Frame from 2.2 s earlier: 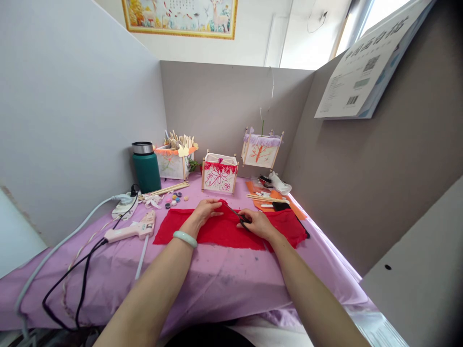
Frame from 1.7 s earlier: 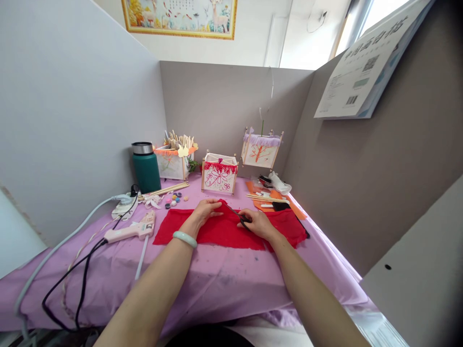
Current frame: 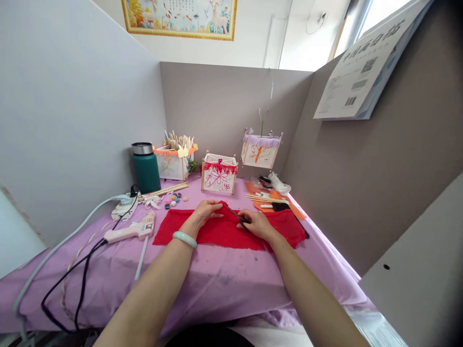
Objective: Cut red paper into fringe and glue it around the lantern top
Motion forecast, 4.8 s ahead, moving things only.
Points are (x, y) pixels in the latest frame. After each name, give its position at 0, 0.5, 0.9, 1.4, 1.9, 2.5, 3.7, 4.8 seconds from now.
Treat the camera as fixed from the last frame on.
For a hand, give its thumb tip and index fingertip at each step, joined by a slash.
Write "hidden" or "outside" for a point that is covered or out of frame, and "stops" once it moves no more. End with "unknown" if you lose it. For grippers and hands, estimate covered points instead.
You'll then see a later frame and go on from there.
left hand: (224, 206)/(223, 205) (224, 206)/(224, 205) (224, 206)/(223, 205) (223, 204)/(222, 204) (217, 200)/(215, 198) (220, 201)/(218, 201) stops

